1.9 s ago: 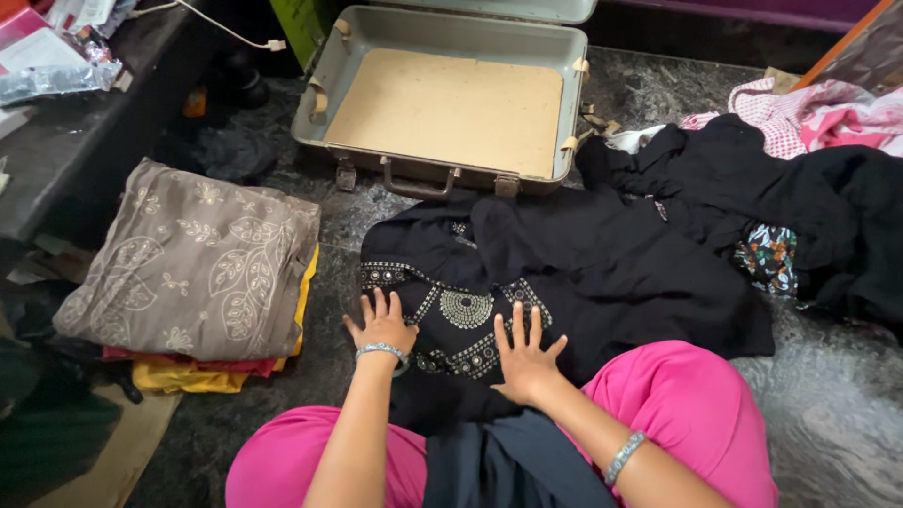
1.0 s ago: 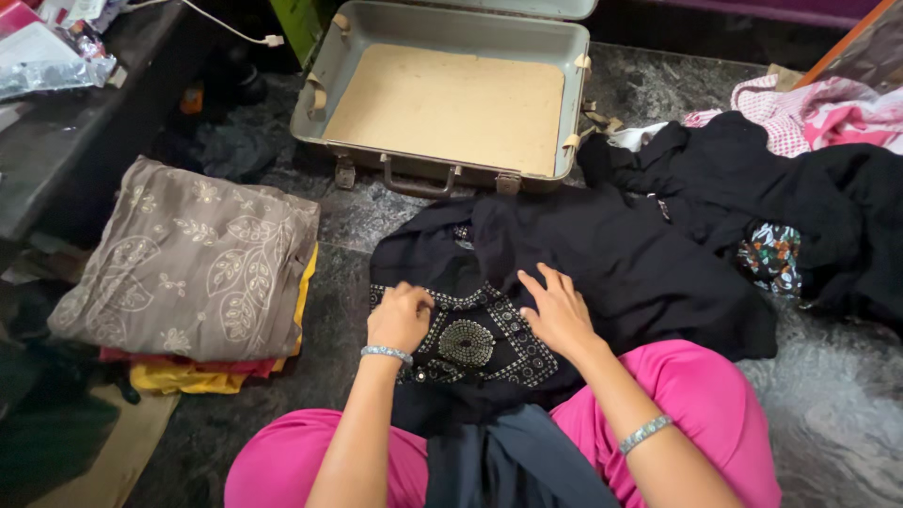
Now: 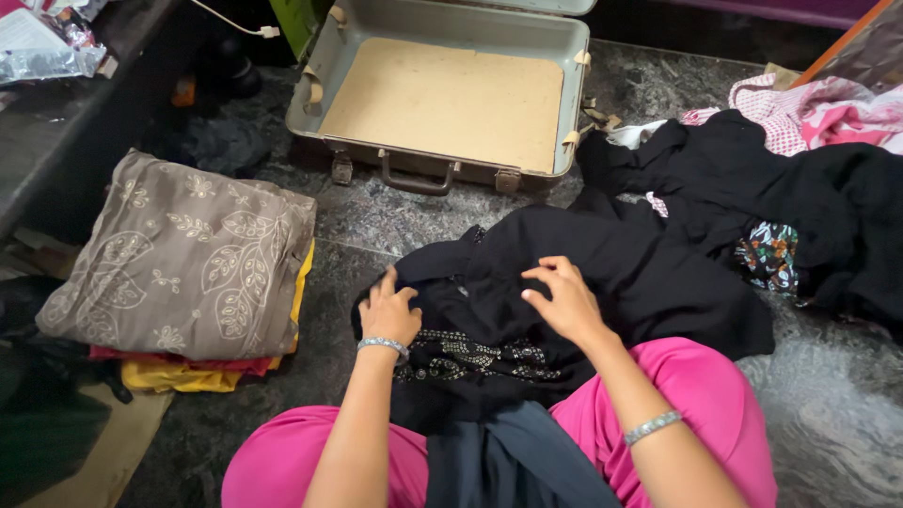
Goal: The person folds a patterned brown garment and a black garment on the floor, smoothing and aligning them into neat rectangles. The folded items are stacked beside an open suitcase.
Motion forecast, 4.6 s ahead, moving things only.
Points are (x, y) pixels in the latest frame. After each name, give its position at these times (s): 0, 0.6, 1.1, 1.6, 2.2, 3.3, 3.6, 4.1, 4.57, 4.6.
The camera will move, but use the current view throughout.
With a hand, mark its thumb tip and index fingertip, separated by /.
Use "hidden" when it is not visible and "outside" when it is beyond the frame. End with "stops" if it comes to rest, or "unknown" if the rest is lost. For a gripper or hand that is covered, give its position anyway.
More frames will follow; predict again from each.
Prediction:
left hand: (416, 313)/(414, 291) (355, 270)/(317, 235) (412, 308)/(391, 265) (404, 317)/(400, 308) (407, 303)/(404, 280) (437, 326)/(435, 305) (428, 329)/(434, 315) (438, 350)/(441, 339) (360, 321)/(352, 302) (351, 311)/(343, 294)
right hand: (526, 296)/(529, 279) (558, 278)/(593, 244) (517, 294)/(530, 245) (507, 306)/(502, 293) (507, 311)/(493, 286) (573, 292)/(564, 280) (568, 305)/(550, 300) (586, 329)/(572, 318) (594, 291)/(594, 281) (593, 288)/(594, 278)

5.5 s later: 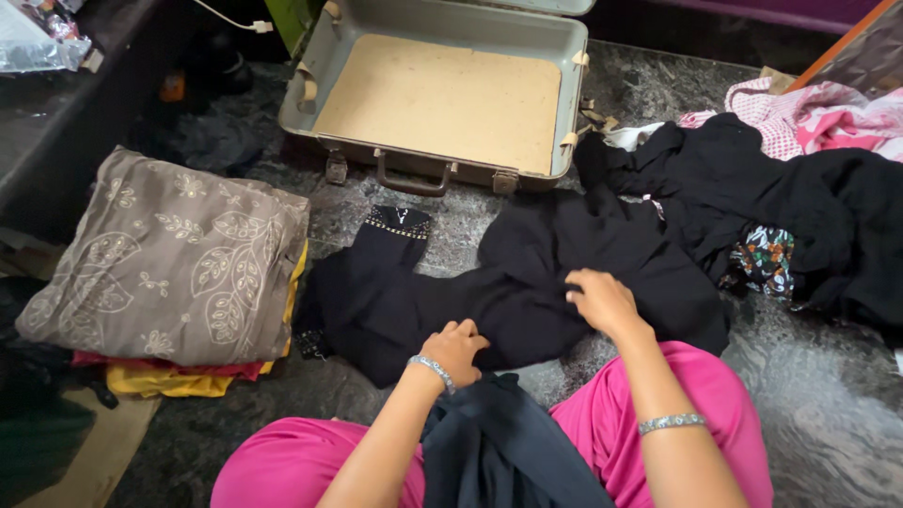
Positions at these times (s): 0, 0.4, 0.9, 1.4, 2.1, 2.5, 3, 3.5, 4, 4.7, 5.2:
black garment with beaded embroidery: (536, 299) (536, 301) (529, 302) (529, 311) (562, 298) (529, 262) (556, 279) (553, 278) (550, 280) (549, 278) (492, 260)
left hand: (476, 375)/(486, 345) (481, 319)/(486, 308) (489, 343)/(486, 303) (491, 353)/(494, 324) (389, 309)/(385, 303) (286, 265)/(290, 253) (446, 297)/(458, 290) (459, 310)/(465, 298) (447, 304)/(456, 291) (376, 333)/(360, 309) (246, 236)/(212, 256)
right hand: (571, 294)/(568, 279) (586, 296)/(565, 284) (559, 285)/(535, 272) (533, 288)/(522, 288) (691, 247)/(680, 245) (668, 236)/(657, 239) (635, 256)/(619, 245) (615, 254)/(613, 258) (602, 256)/(610, 264) (667, 249)/(656, 237) (616, 260)/(602, 249)

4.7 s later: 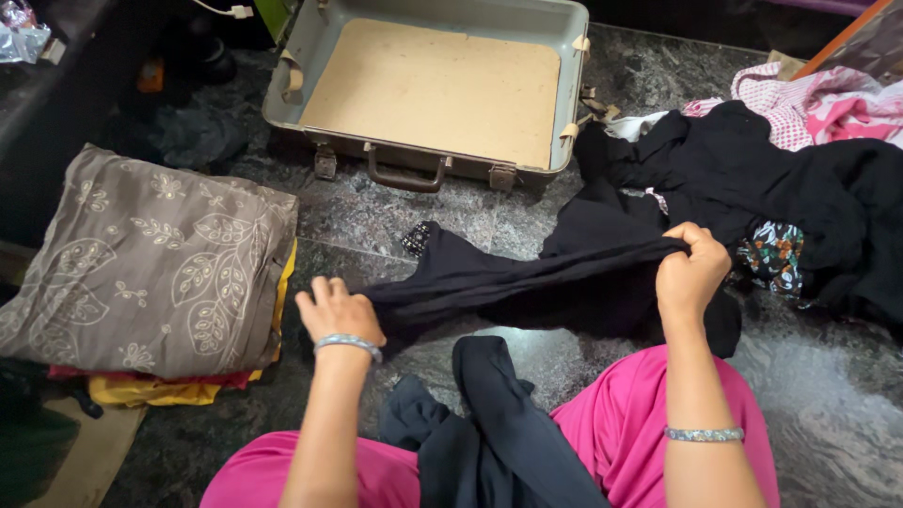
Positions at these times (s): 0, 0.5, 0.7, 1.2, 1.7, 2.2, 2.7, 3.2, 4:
black garment with beaded embroidery: (550, 279) (490, 264) (516, 289) (494, 239) (511, 289) (513, 294) (517, 292) (505, 293) (470, 289)
left hand: (371, 336)/(355, 311) (228, 243)/(192, 265) (291, 289)/(283, 272) (220, 266)/(217, 245) (287, 341)/(310, 337) (408, 289)/(402, 259) (403, 305)/(364, 264) (409, 288)/(392, 258) (408, 327)/(378, 271)
right hand: (674, 249)/(662, 237) (621, 262)/(606, 250) (601, 307)/(577, 290) (632, 243)/(620, 219) (555, 368)/(529, 342) (508, 331)/(523, 335) (475, 333)/(469, 285) (527, 299)/(550, 259) (567, 266)/(581, 247)

